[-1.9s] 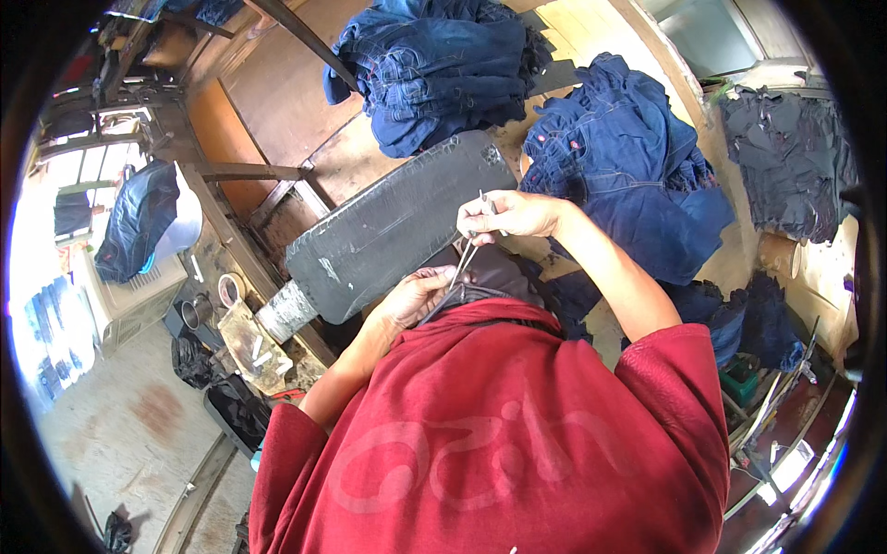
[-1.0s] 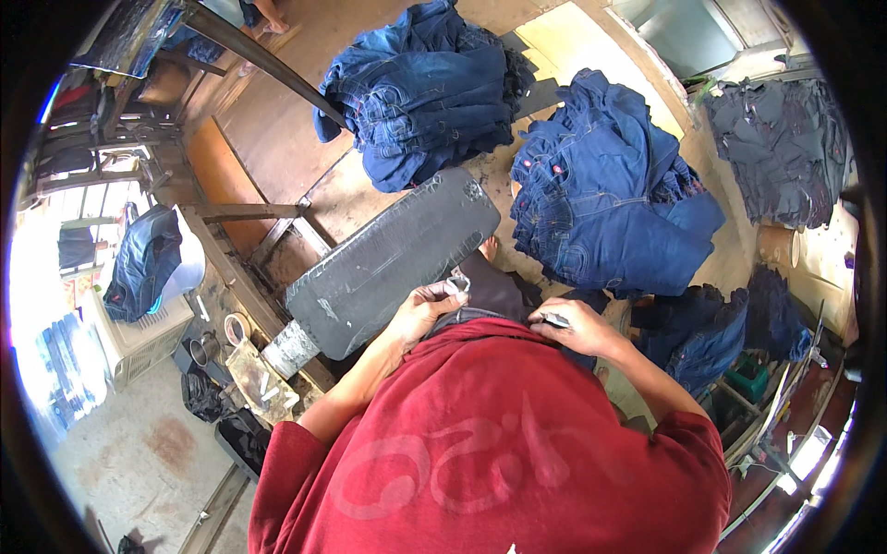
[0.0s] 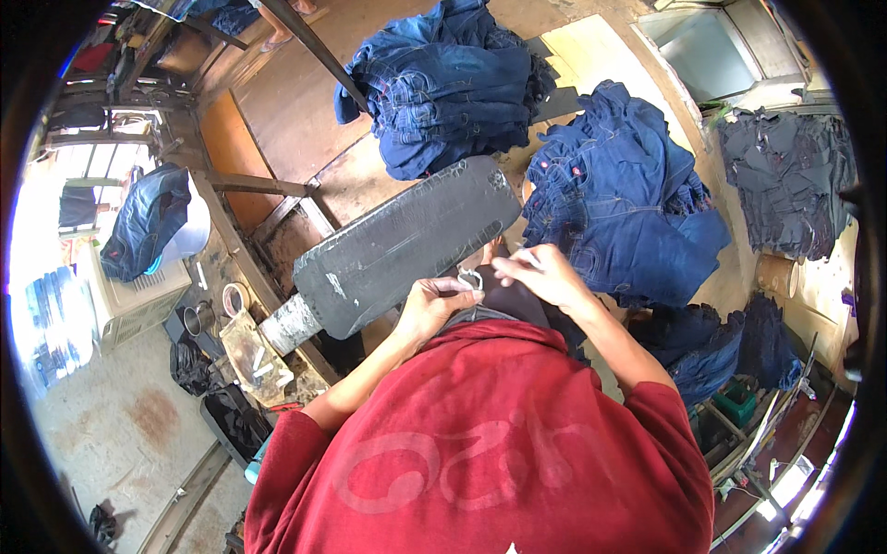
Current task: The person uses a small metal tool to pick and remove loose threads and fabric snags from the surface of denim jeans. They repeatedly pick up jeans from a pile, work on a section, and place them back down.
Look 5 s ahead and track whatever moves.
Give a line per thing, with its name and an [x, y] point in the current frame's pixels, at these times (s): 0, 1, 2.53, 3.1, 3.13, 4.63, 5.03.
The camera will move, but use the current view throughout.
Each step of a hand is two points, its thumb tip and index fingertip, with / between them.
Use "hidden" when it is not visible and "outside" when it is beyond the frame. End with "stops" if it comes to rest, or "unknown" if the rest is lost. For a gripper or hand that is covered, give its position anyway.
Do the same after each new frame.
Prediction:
small metal tool with white handle: [518, 262] [495, 270] [489, 276] [497, 283] [497, 283] [494, 272] [499, 274]
left hand: [475, 296]/[474, 297] [451, 283]/[452, 286] [459, 306]/[467, 288] [464, 292]/[460, 302] [464, 291]/[460, 301] [459, 307]/[466, 292] [460, 312]/[459, 300]
right hand: [498, 266]/[500, 275] [466, 278]/[473, 274] [470, 288]/[479, 298] [477, 302]/[481, 288] [474, 303]/[478, 288] [476, 292]/[474, 294] [476, 294]/[474, 293]

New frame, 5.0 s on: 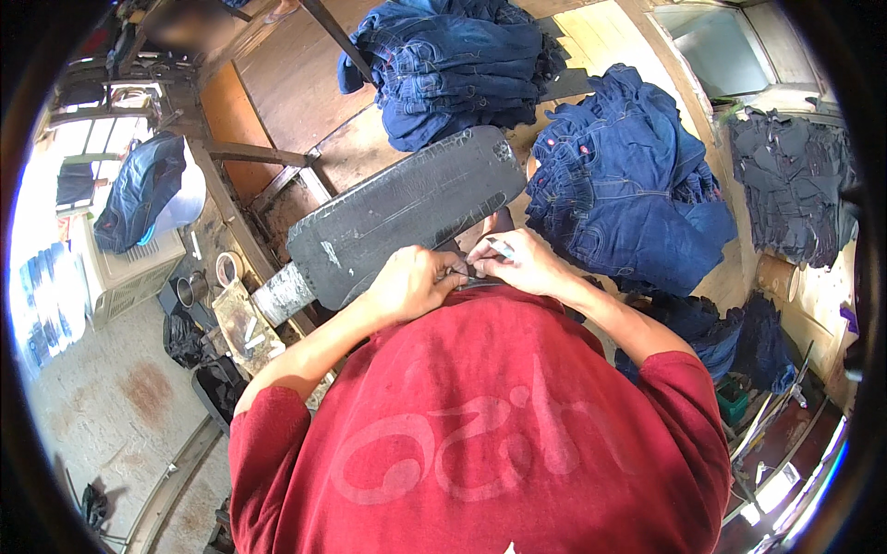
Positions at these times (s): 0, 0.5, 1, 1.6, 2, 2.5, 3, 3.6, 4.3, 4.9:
small metal tool with white handle: [500, 248] [497, 273] [499, 255] [523, 273] [531, 249] [604, 205] [570, 188] [579, 181] [535, 185] [527, 173]
blue jeans with red patch: [628, 205] [628, 205] [628, 205] [628, 205] [628, 205] [628, 205] [624, 201] [620, 176] [547, 174] [425, 211]
left hand: [458, 285]/[458, 273] [464, 270]/[459, 276] [464, 290]/[462, 277] [453, 283]/[449, 274] [418, 225]/[415, 237] [454, 241]/[454, 231] [528, 187]/[525, 190] [537, 91]/[559, 102] [462, 111]/[481, 107] [268, 265]/[254, 275]
right hand: [476, 267]/[474, 266] [483, 277]/[478, 267] [486, 276]/[484, 278] [505, 280]/[504, 273] [511, 260]/[511, 260] [600, 203]/[606, 215] [575, 195]/[580, 192] [556, 195]/[578, 180] [510, 205]/[515, 195] [501, 176]/[518, 193]

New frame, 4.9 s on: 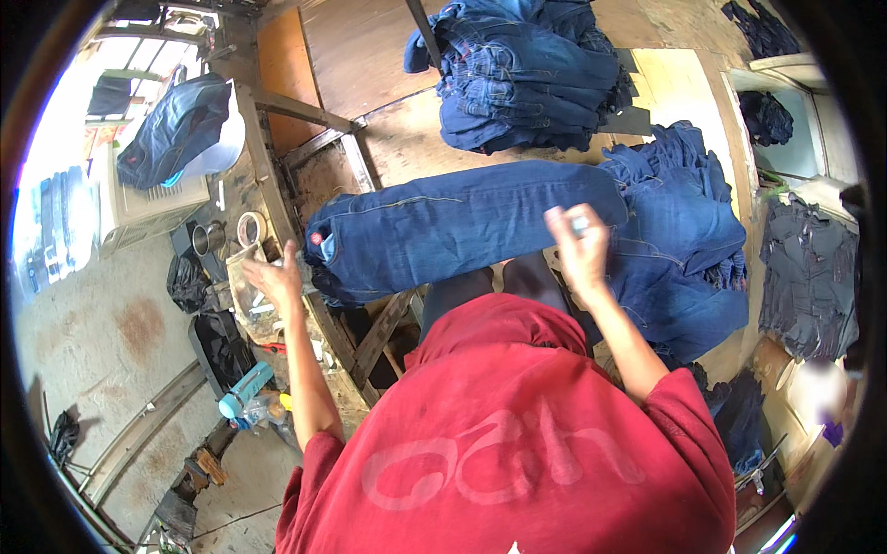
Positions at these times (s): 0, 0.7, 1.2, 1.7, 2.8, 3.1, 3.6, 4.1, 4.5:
small metal tool with white handle: [578, 222] [682, 215] [722, 211] [712, 215] [393, 240] [707, 148] [593, 200] [494, 202] [497, 211]
blue jeans with red patch: [464, 222] [507, 209] [508, 213] [499, 208] [493, 207] [537, 200] [467, 219] [473, 223] [468, 229]
left hand: [294, 238]/[277, 243] [460, 219]/[453, 177] [582, 233]/[594, 197] [377, 180]/[374, 177] [576, 258]/[577, 234] [532, 225]/[524, 186] [447, 210]/[410, 162] [533, 158]/[497, 155] [527, 147]/[502, 152]
right hand: [553, 218]/[564, 239] [675, 185]/[666, 197] [721, 183]/[711, 208] [713, 187]/[703, 217] [401, 236]/[386, 229] [637, 115]/[644, 103] [597, 215]/[601, 207] [496, 215]/[497, 199] [496, 229]/[498, 214]

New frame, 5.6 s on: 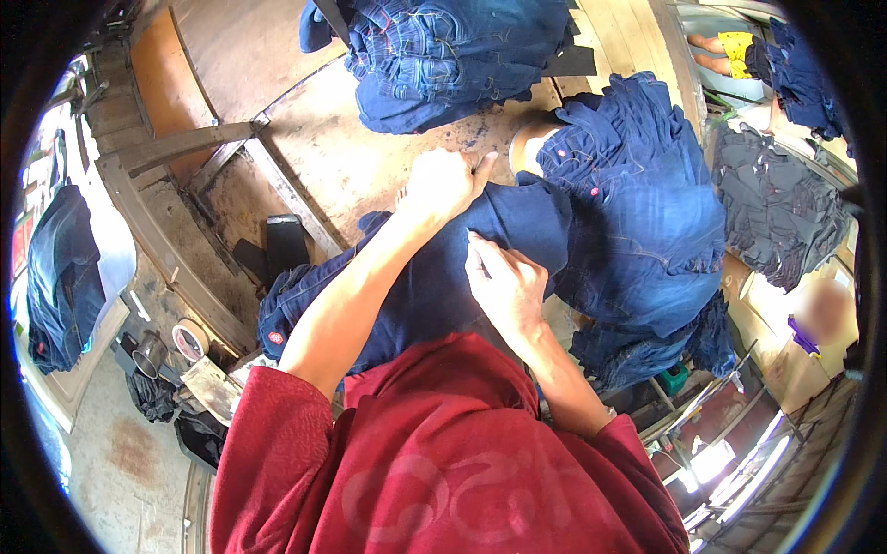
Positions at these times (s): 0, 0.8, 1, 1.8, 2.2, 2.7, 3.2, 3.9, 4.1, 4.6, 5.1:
small metal tool with white handle: [471, 234] [483, 249] [478, 237] [485, 244] [594, 264] [585, 223] [368, 310] [357, 290] stops
blue jeans with red patch: [437, 270] [440, 275] [438, 277] [439, 276] [434, 280] [430, 287] [408, 281] [412, 278] stops
left hand: [494, 159]/[468, 170] [492, 160]/[465, 171] [493, 158]/[467, 171] [493, 158]/[467, 169] [401, 197]/[378, 181] [390, 309]/[361, 268] [364, 276]/[359, 262] [364, 267]/[358, 249] stops
right hand: [474, 250]/[474, 241] [482, 260]/[480, 252] [481, 255]/[480, 247] [487, 253]/[490, 248] [575, 249]/[570, 261] [568, 215]/[574, 235] [379, 320]/[376, 313] [360, 302]/[363, 302] stops

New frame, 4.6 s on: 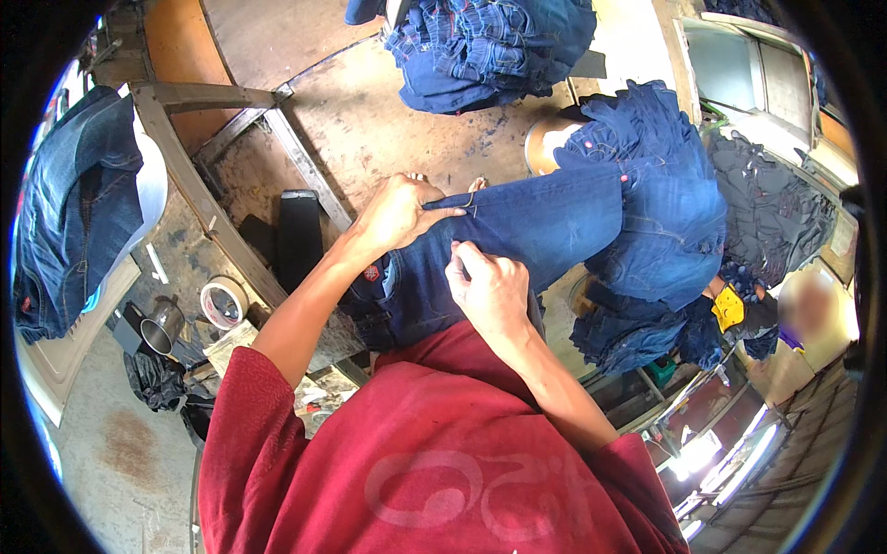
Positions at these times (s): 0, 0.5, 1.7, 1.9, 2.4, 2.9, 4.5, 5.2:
small metal tool with white handle: [455, 244] [457, 238] [461, 231] [466, 242] [465, 252] [463, 244] [473, 251] [531, 237]
blue jeans with red patch: [499, 233] [499, 228] [500, 225] [500, 224] [498, 230] [500, 229] [501, 230] [480, 248]
left hand: [457, 218]/[444, 202] [457, 216]/[445, 201] [458, 214]/[442, 200] [457, 213]/[441, 201] [456, 207]/[441, 200] [456, 207]/[445, 196] [453, 203]/[443, 194] [382, 310]/[325, 292]
right hand: [458, 251]/[459, 249] [456, 248]/[462, 248] [460, 246]/[463, 241] [463, 249]/[467, 246] [463, 261]/[467, 258] [464, 258]/[469, 255] [471, 256]/[474, 255] [532, 248]/[528, 236]

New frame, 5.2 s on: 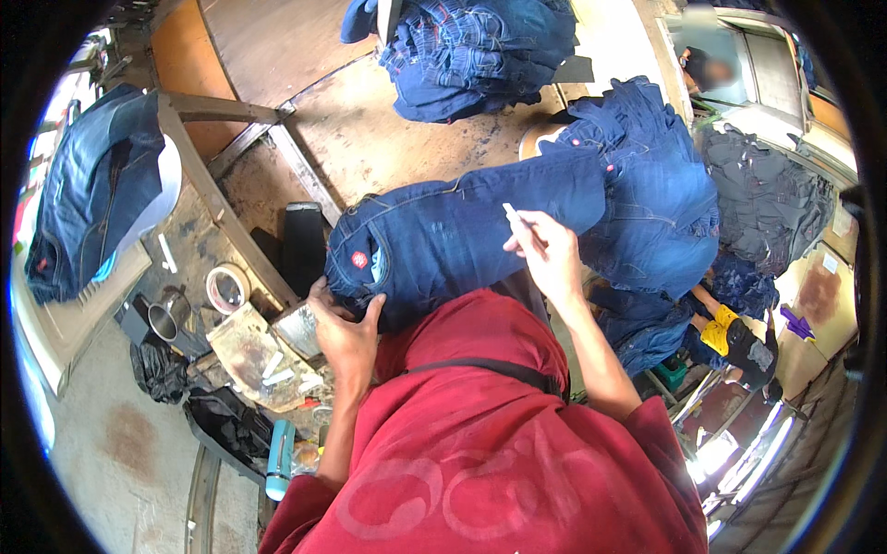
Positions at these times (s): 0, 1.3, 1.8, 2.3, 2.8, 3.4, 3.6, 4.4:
small metal tool with white handle: [513, 216] [499, 289] [509, 278] [478, 299] [469, 279] [468, 292] [471, 287] [489, 270]
blue jeans with red patch: [464, 229] [483, 229] [483, 229] [481, 229] [473, 225] stops
left hand: [376, 293]/[322, 275] [430, 310]/[438, 290] [429, 310]/[436, 286] [428, 305]/[436, 294] [422, 304]/[429, 294] [426, 310]/[434, 293] [429, 311]/[436, 294] [421, 303]/[426, 278]
right hand: [514, 226]/[510, 216] [498, 290]/[508, 292] [506, 283]/[514, 284] [485, 301]/[492, 294] [481, 292]/[480, 281] [485, 291]/[480, 284] [486, 294]/[484, 286] [496, 281]/[497, 272]

